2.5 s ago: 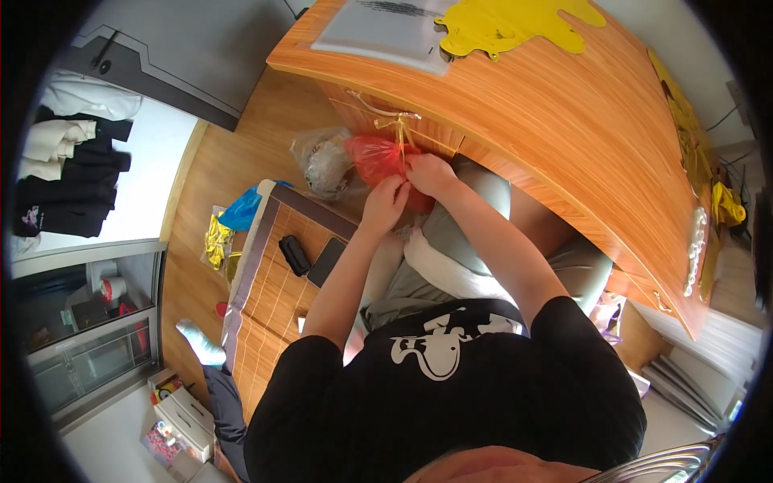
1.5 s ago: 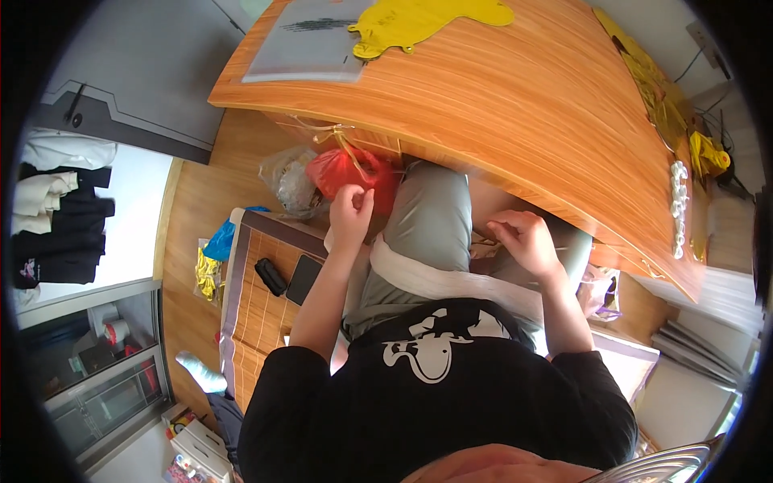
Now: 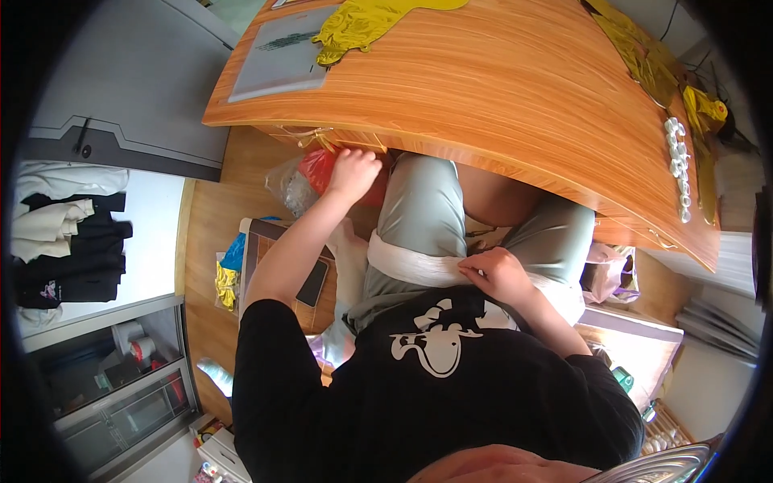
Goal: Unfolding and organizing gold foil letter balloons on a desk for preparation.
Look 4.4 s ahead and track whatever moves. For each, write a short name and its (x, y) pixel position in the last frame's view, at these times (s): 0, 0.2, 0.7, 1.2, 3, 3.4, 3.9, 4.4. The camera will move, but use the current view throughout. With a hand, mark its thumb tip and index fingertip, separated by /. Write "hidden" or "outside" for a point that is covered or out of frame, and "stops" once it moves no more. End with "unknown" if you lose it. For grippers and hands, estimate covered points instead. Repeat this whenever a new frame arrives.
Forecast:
red plastic bag: (329, 170) (351, 178) (355, 176) (341, 174) (352, 174) stops
gold foil letter A balloon: (638, 51) (638, 51) (638, 51) (638, 51) (638, 51) (638, 51) (637, 47) (626, 32)
left hand: (373, 168)/(371, 169) (354, 167)/(351, 165) (346, 161)/(346, 167) (332, 175)/(328, 176) (438, 256)/(455, 249) (590, 118)/(602, 119) (635, 77)/(617, 47) (634, 70)/(622, 53)
right hand: (468, 272)/(467, 268) (468, 274)/(466, 269) (467, 273)/(466, 268) (654, 393)/(661, 379) unknown

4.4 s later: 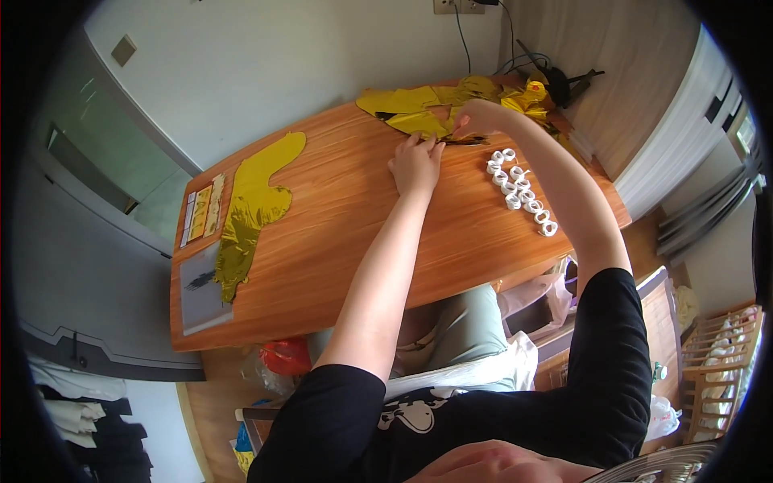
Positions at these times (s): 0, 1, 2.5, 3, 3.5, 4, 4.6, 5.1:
gold foil letter A balloon: (425, 111) (450, 78) (473, 274) (366, 258) (324, 238) (330, 235) stops
gold foil letter F balloon: (254, 203) (254, 203) (254, 203) (254, 203) (254, 203) (254, 203) (255, 205) (339, 79)
left hand: (442, 145)/(429, 136) (449, 151)/(446, 150) (372, 307)/(365, 296) (309, 241)/(290, 228) (239, 280)/(217, 276) (247, 284)/(225, 278) (244, 288)/(228, 285) (246, 287)/(231, 284)
right hand: (456, 138)/(456, 131) outside (449, 138)/(437, 115) (380, 219)/(377, 192) (334, 194)/(327, 165) (239, 281)/(239, 269) (239, 252)/(242, 247) (346, 78)/(341, 80)

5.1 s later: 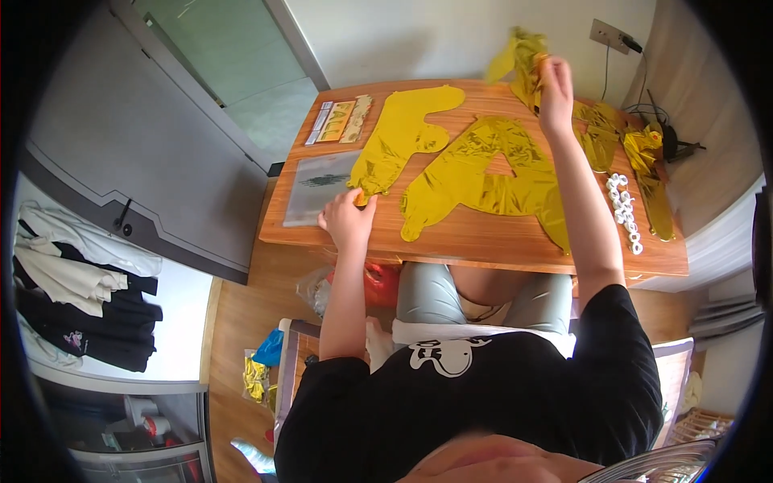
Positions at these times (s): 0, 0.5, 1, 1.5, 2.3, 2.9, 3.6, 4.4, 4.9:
gold foil letter A balloon: (493, 181) (479, 171) (470, 178) (447, 164) stops
gold foil letter F balloon: (525, 63) (538, 197) (530, 198) (519, 188) (503, 177) stops
left hand: (374, 198)/(358, 191) (434, 223)/(430, 203) (432, 235)/(430, 219) (424, 233)/(425, 216) (407, 220)/(409, 211) (605, 217)/(609, 212) (641, 149)/(637, 146) (648, 140)/(644, 141) (634, 175)/(640, 179)
right hand: (547, 69)/(539, 68) (514, 240)/(507, 230) (501, 244)/(504, 222) (484, 226)/(485, 193) (628, 219)/(632, 207) (658, 216)/(660, 217) (661, 207)/(660, 210) (662, 213)/(661, 217) (664, 214)/(662, 217)

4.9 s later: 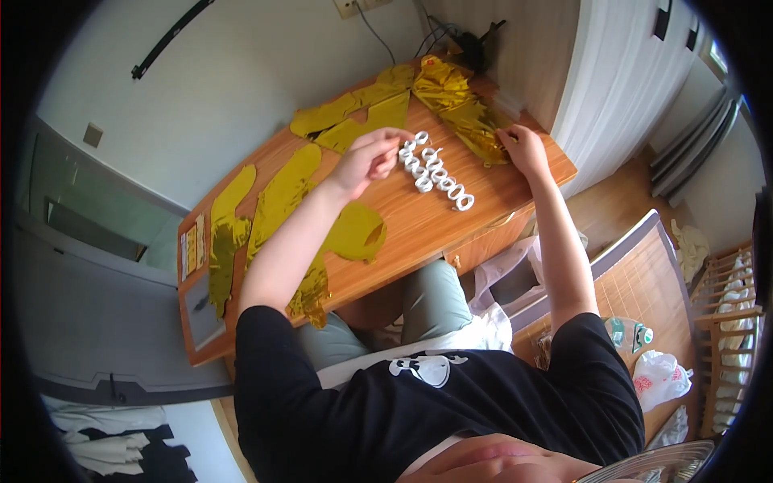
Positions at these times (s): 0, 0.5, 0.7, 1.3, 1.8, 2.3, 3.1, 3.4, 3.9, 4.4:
gold foil letter L balloon: (459, 106) (454, 114) (467, 111) (470, 117) (443, 99) stops
left hand: (394, 139)/(410, 135) (427, 130)/(429, 116) (455, 107)/(454, 97) (464, 94)/(464, 84) (266, 265)/(275, 243) (277, 364)/(281, 362) (287, 346)/(287, 348) (289, 345)/(287, 344) (293, 341)/(293, 344) (282, 349)/(286, 351)
right hand: (500, 132)/(504, 134) (497, 127)/(502, 140) (502, 128)/(506, 141) (497, 129)/(503, 141) (509, 125)/(513, 132) (529, 107)/(531, 104) stops

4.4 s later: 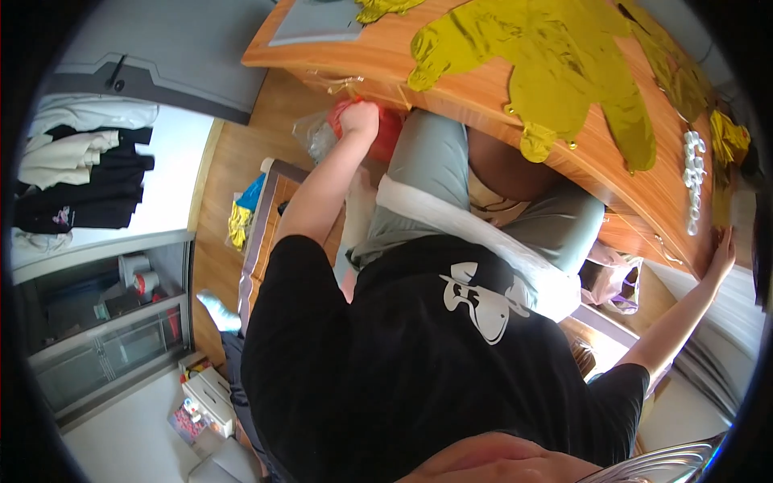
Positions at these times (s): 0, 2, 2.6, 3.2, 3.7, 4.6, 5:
red plastic bag: (372, 129) (393, 110) stops
gold foil letter L balloon: (727, 147) (727, 147) (724, 163) (729, 167) (729, 166) (727, 171) (729, 173)
right hand: (728, 225)/(725, 224) (721, 223)/(719, 223) (708, 226)/(710, 218) (714, 225)/(726, 218) (721, 225)/(720, 224) stops

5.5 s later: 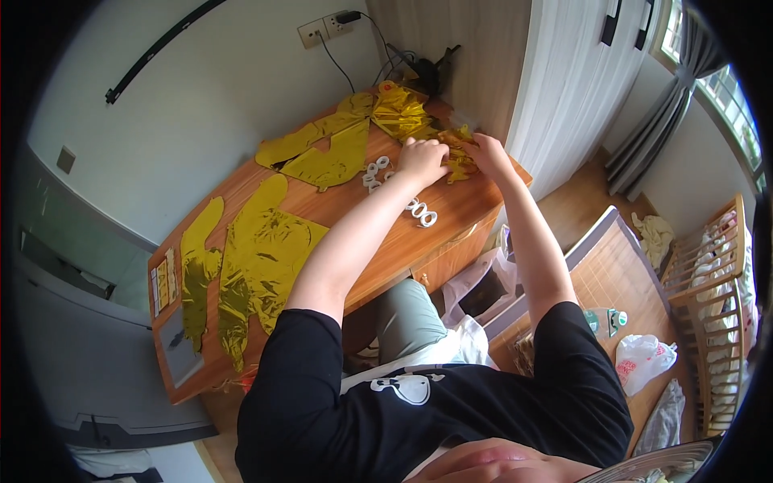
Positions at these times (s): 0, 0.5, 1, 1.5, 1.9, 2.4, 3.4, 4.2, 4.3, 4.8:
gold foil letter L balloon: (419, 124) (416, 72) (350, 39) (379, 103) (273, 101) (280, 238) (283, 256) stops
left hand: (448, 170)/(444, 155) (456, 169)/(435, 145) (406, 107)/(350, 81) (341, 158)/(337, 128) (235, 133)/(233, 129) (230, 225)/(234, 214) unknown
right hand: (463, 143)/(468, 140) (426, 27)/(430, 24) outside outside (294, 27)/(290, 16) (310, 299)/(297, 293) (306, 234)/(301, 228) stops

